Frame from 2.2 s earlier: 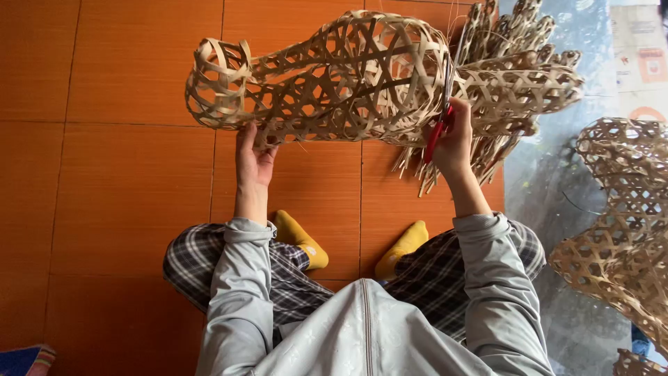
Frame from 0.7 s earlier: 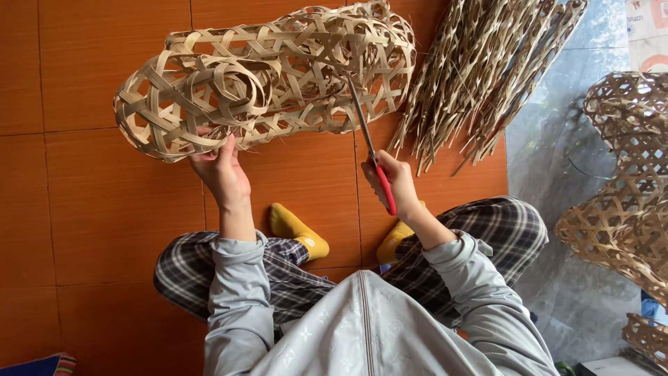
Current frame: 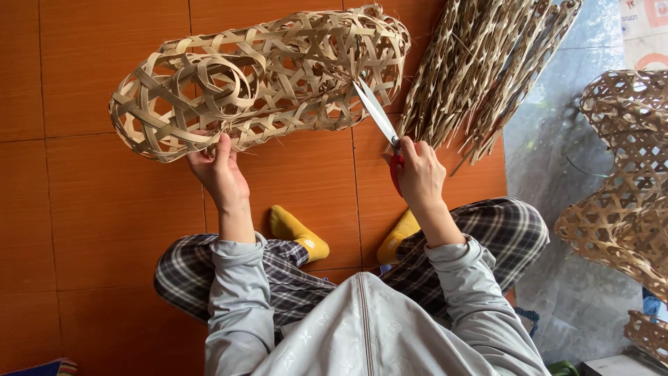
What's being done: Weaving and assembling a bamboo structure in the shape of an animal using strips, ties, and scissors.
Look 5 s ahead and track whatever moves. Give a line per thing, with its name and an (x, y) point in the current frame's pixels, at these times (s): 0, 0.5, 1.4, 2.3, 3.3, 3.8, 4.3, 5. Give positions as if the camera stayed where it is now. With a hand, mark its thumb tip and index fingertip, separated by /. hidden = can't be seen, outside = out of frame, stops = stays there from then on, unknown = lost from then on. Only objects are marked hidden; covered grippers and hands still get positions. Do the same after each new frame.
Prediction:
red-handled scissors: (392, 141) (398, 158) (370, 174) (339, 182) (446, 152) (398, 174) (390, 176) (362, 180)
woven bamboo animal frame with curled end: hidden (233, 97) (276, 135) (280, 123) stops
woven bamboo animal frame with two long legs: (292, 66) (292, 66) (292, 66) (292, 66) (269, 88) (289, 80) (333, 73) (340, 108)
left hand: (224, 136)/(203, 127) (225, 133)/(206, 122) (189, 162)/(174, 156) (223, 127)/(196, 120) (293, 128)/(257, 109) (280, 124)/(251, 92) (267, 137)/(253, 108) (243, 156)/(231, 143)
right hand: (384, 154)/(402, 143) (392, 153)/(399, 145) (365, 168)/(359, 178) (328, 193)/(347, 186) (471, 144)/(438, 148) (396, 170)/(386, 184) (383, 177)/(382, 182) (365, 182)/(360, 199)

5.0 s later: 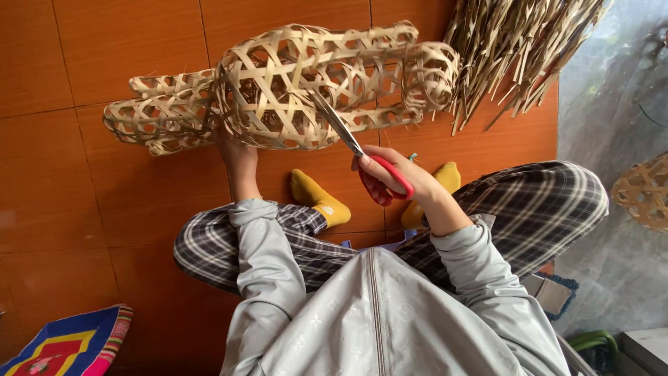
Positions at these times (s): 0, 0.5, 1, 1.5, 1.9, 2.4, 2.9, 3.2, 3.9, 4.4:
red-handled scissors: (358, 153) (365, 154) (363, 149) (368, 150) (370, 142) (487, 115) (468, 84) (460, 68) (466, 65) (460, 59)
woven bamboo animal frame with two long legs: (287, 89) (286, 94) (296, 95) (298, 99) (295, 92) (281, 92) (332, 99) (357, 79) (386, 54) (396, 55)
left hand: (243, 122)/(229, 109) (244, 123)/(230, 108) (248, 130)/(225, 104) (257, 114)/(233, 97) (250, 122)/(235, 99) (252, 124)/(228, 102) (291, 136)/(281, 113) (290, 138)/(287, 115) (297, 134)/(287, 114) (297, 137)/(292, 114)
right hand: (360, 156)/(357, 173) (372, 158)/(365, 174) (351, 173)/(369, 151) (358, 168)/(372, 141) (361, 159)/(375, 139) (495, 97)/(478, 103) (477, 90)/(485, 86) (463, 84)/(469, 80) (452, 96)/(477, 77) (458, 80)/(469, 75)

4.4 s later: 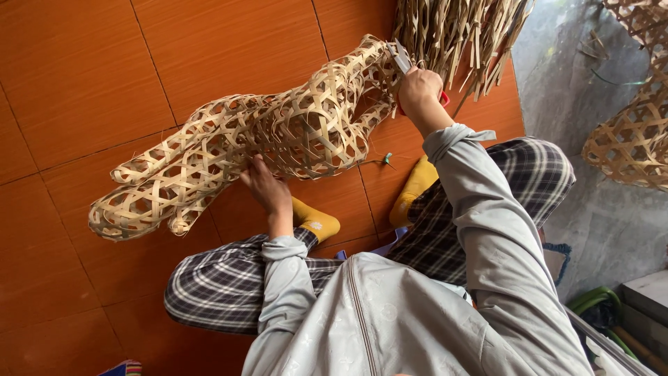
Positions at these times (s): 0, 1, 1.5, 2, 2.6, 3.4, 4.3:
red-handled scissors: (408, 71) (466, 131) (451, 167) stops
woven bamboo animal frame with curled end: (214, 159) (214, 159) (214, 159) (270, 159) (157, 143) (194, 119) (203, 131)
woven bamboo animal frame with two long legs: (313, 123) (309, 101) (209, 97) (202, 110) (428, 84) (553, 96) outside
left hand: (270, 174)/(259, 154) (270, 160)/(246, 142) (214, 172)/(198, 162) (217, 184)/(206, 175) (176, 175)/(187, 158) (212, 148)/(215, 135) (217, 154)/(223, 143)
right hand: (412, 88)/(422, 81) (443, 126)/(461, 117) (338, 139)/(350, 125) (309, 142)/(305, 139) (458, 79)/(476, 58) (526, 118)/(567, 70) outside

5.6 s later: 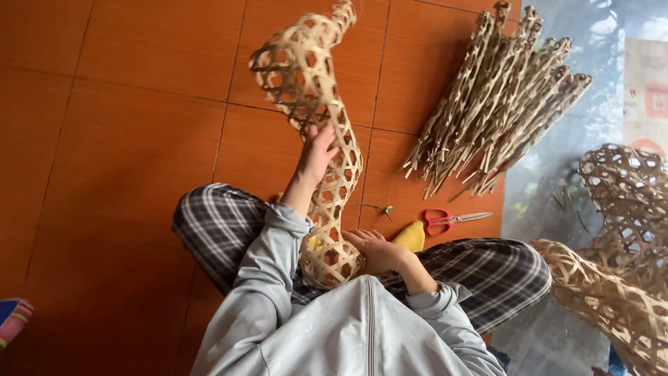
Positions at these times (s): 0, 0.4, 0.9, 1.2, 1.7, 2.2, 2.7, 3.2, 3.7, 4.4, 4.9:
woven bamboo animal frame with curled end: (329, 141) (376, 109) (383, 80) (392, 78) (410, 75) (433, 80) (422, 95) (414, 95) (393, 84) (413, 89) (398, 111)
left hand: (324, 120)/(326, 117) (331, 113)/(340, 90) (351, 94)/(347, 70) (358, 92)/(370, 85) (403, 121)/(390, 92) (389, 129)/(383, 116) (383, 114)/(387, 113) (388, 144)/(377, 78) (367, 129)/(358, 77) (379, 135)/(374, 84) (368, 125)/(370, 114)
right hand: (355, 283)/(340, 235) (399, 214)/(380, 172) (422, 121)/(393, 105) (423, 130)/(393, 116) (443, 115)/(415, 94) (467, 114)/(439, 97) (455, 119)/(424, 100) (447, 120)/(417, 100) (375, 159)/(400, 125) (392, 142)/(402, 128) (388, 144)/(404, 119)

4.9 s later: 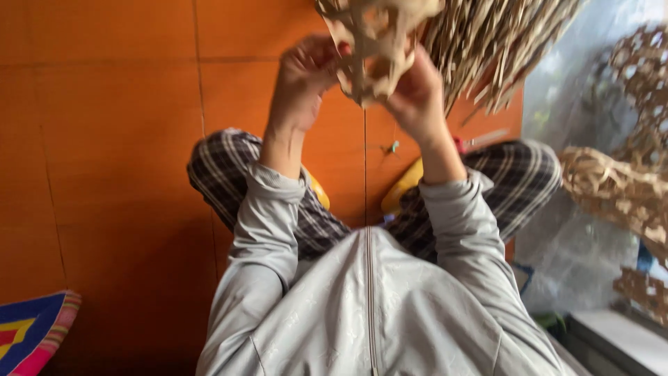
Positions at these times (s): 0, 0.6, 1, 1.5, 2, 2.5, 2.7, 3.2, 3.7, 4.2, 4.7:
red-handled scissors: (470, 143) (470, 143) (476, 136) (445, 147) (391, 231) (433, 203) (437, 201) (429, 191) (433, 177) (431, 163) (645, 254)
woven bamboo animal frame with curled end: (376, 37) (337, 52) outside outside outside (443, 4) (440, 5) outside (432, 3) (465, 10) (445, 14)
left hand: (343, 61)/(344, 46) (325, 58)/(321, 38) (308, 41)/(309, 24) (339, 42)/(347, 43) (403, 61)/(412, 55) (390, 66)/(403, 74) (388, 71)/(400, 81) (397, 78)/(395, 64) (398, 70)/(383, 60) (356, 65)/(395, 38) (339, 93)/(392, 27)
right hand: (370, 80)/(384, 46) (384, 139)/(387, 142) (447, 142)/(468, 140) (458, 132)/(457, 140) (401, 228)/(408, 198) (397, 181)/(412, 159) (400, 176)/(409, 168) (399, 190)/(415, 165) (404, 177)/(434, 151) (401, 145)/(412, 141) (476, 196)/(493, 180)

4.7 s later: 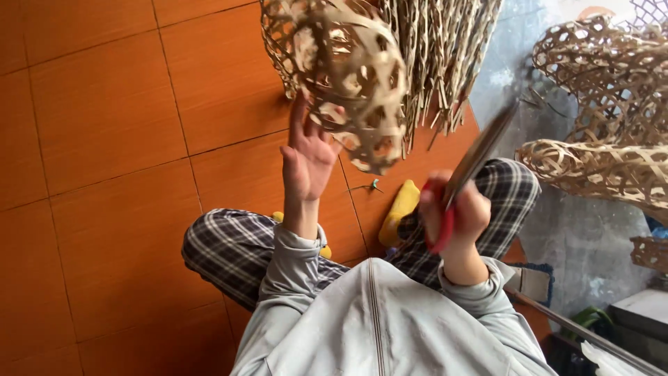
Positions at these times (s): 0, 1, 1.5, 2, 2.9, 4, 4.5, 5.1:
red-handled scissors: (455, 190) (399, 190) (405, 185) (388, 189) (357, 188) stops
woven bamboo animal frame with curled end: (339, 73) (306, 79) (302, 79) (287, 85) (348, 92) (315, 100) (322, 120) (252, 123)
left hand: (276, 148)/(308, 91) (355, 144)/(301, 106) (380, 145)/(322, 111) (311, 142)/(254, 91) (331, 148)/(310, 107) (281, 118)/(290, 100) (279, 115)/(288, 100) (318, 150)/(306, 136)
right hand: (413, 198)/(421, 181) (382, 204)/(403, 189) (404, 186)/(411, 186) (372, 191)/(381, 195) (405, 123)/(367, 116) (375, 113)/(368, 75) (355, 113)/(294, 63) (276, 70)/(258, 49)

